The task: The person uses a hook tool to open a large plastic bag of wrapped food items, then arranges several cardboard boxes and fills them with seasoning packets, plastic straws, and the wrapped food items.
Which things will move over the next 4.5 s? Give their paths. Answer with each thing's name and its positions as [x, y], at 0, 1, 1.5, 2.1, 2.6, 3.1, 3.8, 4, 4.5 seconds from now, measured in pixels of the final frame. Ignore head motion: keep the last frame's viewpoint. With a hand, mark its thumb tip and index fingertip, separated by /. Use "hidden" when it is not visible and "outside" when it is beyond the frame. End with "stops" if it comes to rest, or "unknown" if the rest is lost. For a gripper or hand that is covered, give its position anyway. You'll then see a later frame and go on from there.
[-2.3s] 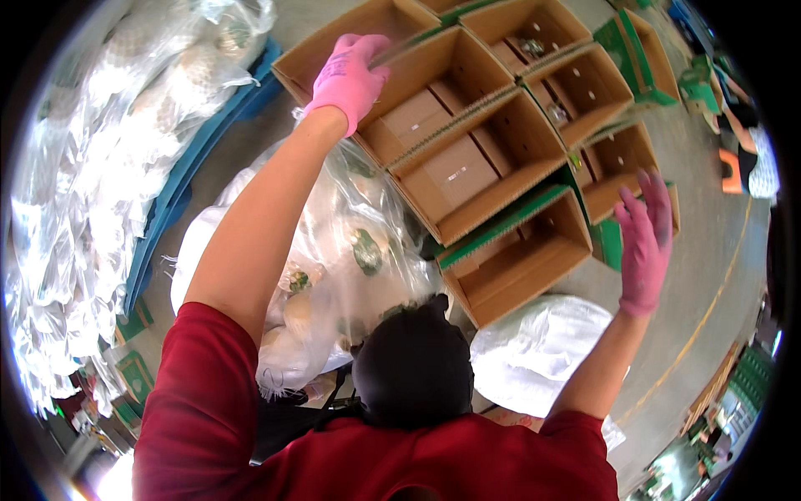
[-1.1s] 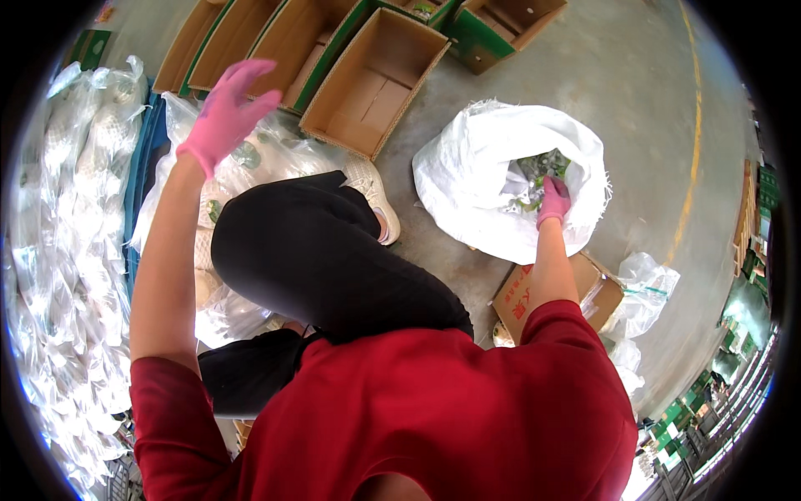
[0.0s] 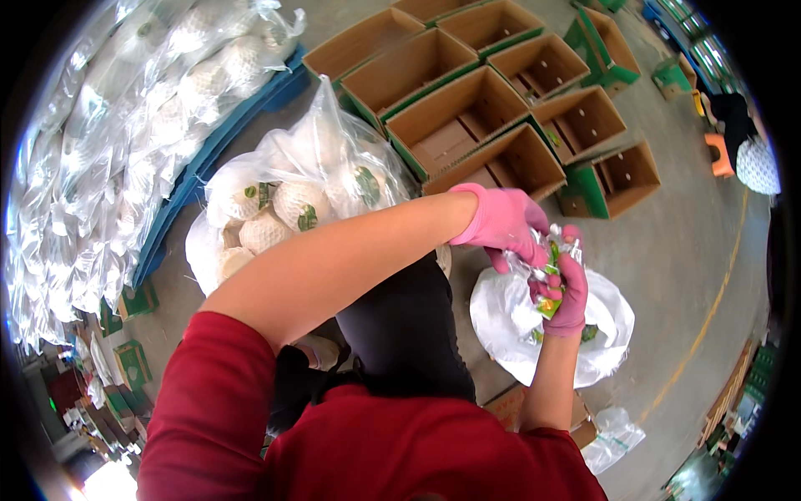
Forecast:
handful of green and silver packets: [551, 266] [528, 211] [443, 142] [498, 188] [585, 353] hidden hidden hidden hidden
bundle of wrapped plastic straws: hidden hidden hidden hidden hidden [534, 444] [539, 465] [541, 472] [475, 371]
left hand: [537, 260]/[537, 232] [402, 113]/[407, 120] [442, 152]/[450, 141] [499, 208]/[512, 188] [540, 327]/[602, 295] [503, 276]/[527, 249] [485, 258]/[510, 229] [492, 275]/[517, 244] [509, 398]/[514, 363]
right hand: [561, 259]/[566, 238] [539, 194]/[525, 188] [623, 203]/[636, 202] [645, 190]/[644, 178] [576, 333]/[601, 319] [543, 425]/[548, 434] [562, 451]/[568, 453] [575, 459]/[574, 460] [445, 415]/[444, 388]

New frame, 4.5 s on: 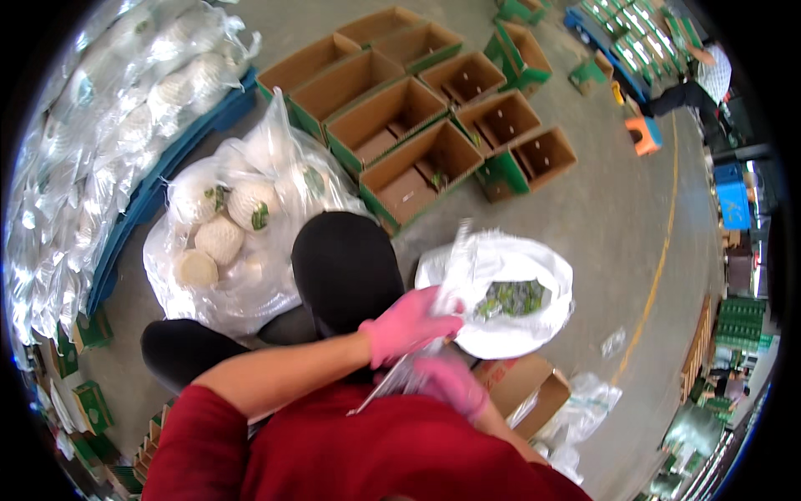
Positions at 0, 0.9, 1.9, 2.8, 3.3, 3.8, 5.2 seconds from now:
bundle of wrapped plastic straws: [432, 319] [402, 117] [435, 126] [401, 138] [396, 126] [380, 115] [348, 147]
left hand: [470, 330]/[466, 306] [436, 115]/[430, 118] [452, 123]/[449, 128] [419, 124]/[420, 127] [404, 103]/[405, 95] [391, 93]/[394, 87] [366, 125]/[374, 127]
right hand: [414, 372]/[406, 348] [533, 91]/[519, 91] [476, 120]/[476, 125] [486, 122]/[490, 115] [410, 133]/[408, 139] [444, 90]/[439, 98] [382, 65]/[380, 69]

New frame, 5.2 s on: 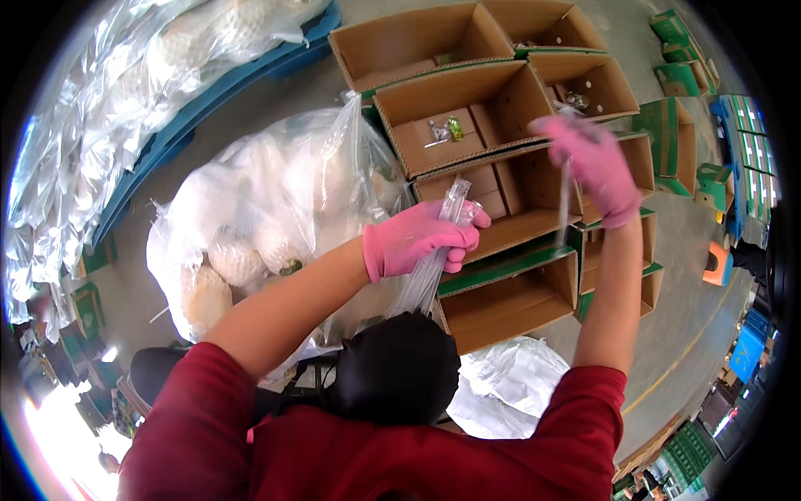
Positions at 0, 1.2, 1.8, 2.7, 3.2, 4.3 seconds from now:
bundle of wrapped plastic straws: [436, 248] [364, 131] [349, 121] [307, 147] [339, 188] [381, 245]
left hand: [475, 234]/[484, 226] [342, 85]/[356, 81] [370, 129]/[391, 116] [321, 133]/[343, 132] [352, 180]/[383, 176] [399, 270]/[417, 268]
right hand: [543, 131]/[533, 124] [412, 68]/[420, 67] [369, 145]/[364, 145] [352, 83]/[354, 86] [476, 83]/[479, 63] [475, 235]/[475, 213]

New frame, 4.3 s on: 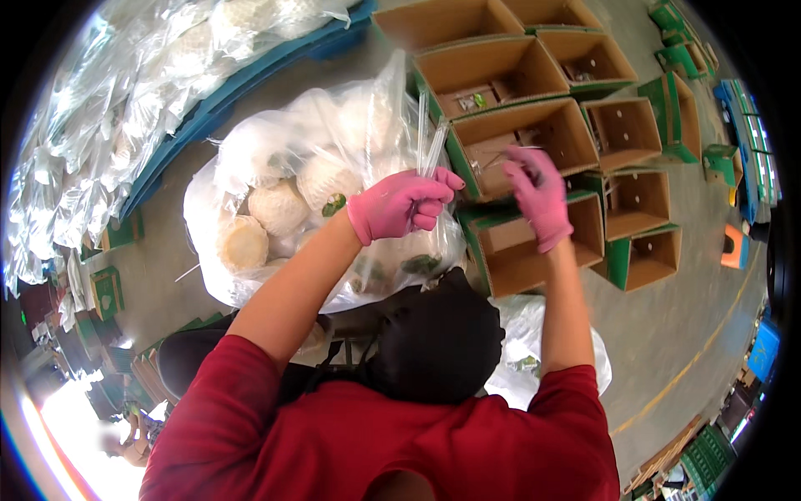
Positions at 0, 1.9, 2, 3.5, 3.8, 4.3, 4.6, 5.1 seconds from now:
coconut in white foam net: hidden [275, 149] [275, 149] [275, 149] [282, 143] [268, 173] [220, 243] [215, 256]
coconut in white foam net: [328, 185] [328, 185] [327, 188] [334, 179] [338, 180] [335, 172] [326, 157] [330, 173]
left hand: [443, 191]/[458, 192] [285, 255]/[273, 222] [277, 255]/[260, 215] [224, 230]/[196, 214] [298, 178]/[270, 127] [258, 192]/[254, 150] [189, 273]/[219, 226] [191, 294]/[207, 245]
right hand: [507, 169]/[505, 151] [312, 223]/[325, 179] [312, 216]/[328, 171] [336, 213]/[334, 150] [331, 218]/[332, 151] [330, 205]/[329, 144] [337, 195]/[305, 141] [321, 208]/[330, 145]

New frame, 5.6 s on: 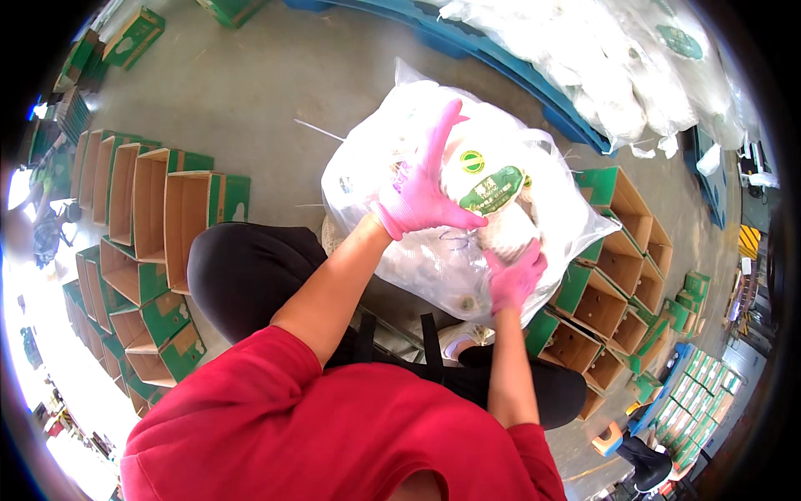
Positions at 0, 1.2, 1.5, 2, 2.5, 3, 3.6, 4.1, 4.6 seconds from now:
coconut in white foam net: [482, 173] [546, 235] [573, 288] [594, 273] [619, 192] [612, 211] stops
coconut in white foam net: [509, 233] [626, 283] [619, 323] [609, 337] [651, 226] [615, 213] [622, 220] stops
coconut in white foam net: hidden hidden hidden hidden hidden hidden [486, 175] [470, 166] [456, 140]
coconut in white foam net: hidden hidden hidden hidden hidden hidden hidden [525, 168] [529, 206]
left hand: [483, 227]/[457, 105] [538, 214]/[550, 202] [590, 268]/[582, 265] [602, 280]/[605, 252] [613, 209]/[633, 182] [639, 208]/[638, 202] [484, 202]/[512, 165] [420, 148]/[481, 144] [404, 134]/[479, 127]
right hand: [488, 253]/[535, 240] [651, 341]/[640, 270] [622, 366]/[614, 304] [623, 357]/[617, 323] [657, 220]/[664, 212] [614, 215]/[623, 197] [502, 203]/[500, 191] [518, 181]/[526, 159] [571, 200]/[534, 182]

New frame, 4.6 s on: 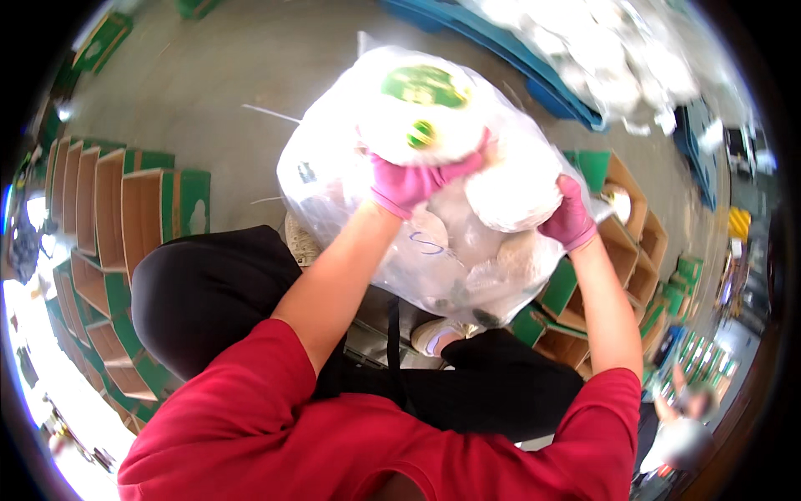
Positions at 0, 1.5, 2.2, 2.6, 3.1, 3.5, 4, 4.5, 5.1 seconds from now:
coconut in white foam net: [423, 113] [576, 214] hidden hidden hidden hidden hidden [581, 236] [581, 236]
coconut in white foam net: [513, 185] [602, 252] [600, 255] [597, 245] stops
coconut in white foam net: hidden hidden [436, 201] [409, 181] [410, 200] [418, 198] [418, 230] [471, 245] [618, 312]
coconut in white foam net: hidden hidden hidden [468, 128] [462, 147] [458, 160] [487, 190] [547, 266] [614, 324]
left hand: [361, 109]/[449, 96] [612, 227]/[590, 218] [456, 199]/[446, 192] [398, 192]/[430, 158] [402, 236]/[422, 164] [436, 211]/[401, 166] [390, 176]/[426, 193] [477, 234]/[536, 242] [621, 267]/[634, 285]
right hand: [562, 177]/[517, 159] [604, 270]/[610, 236] [580, 247]/[588, 227] [479, 210]/[480, 183] [444, 117]/[462, 97] [463, 154]/[453, 146] [519, 150]/[473, 149] [590, 274]/[563, 223] [631, 337]/[617, 301]

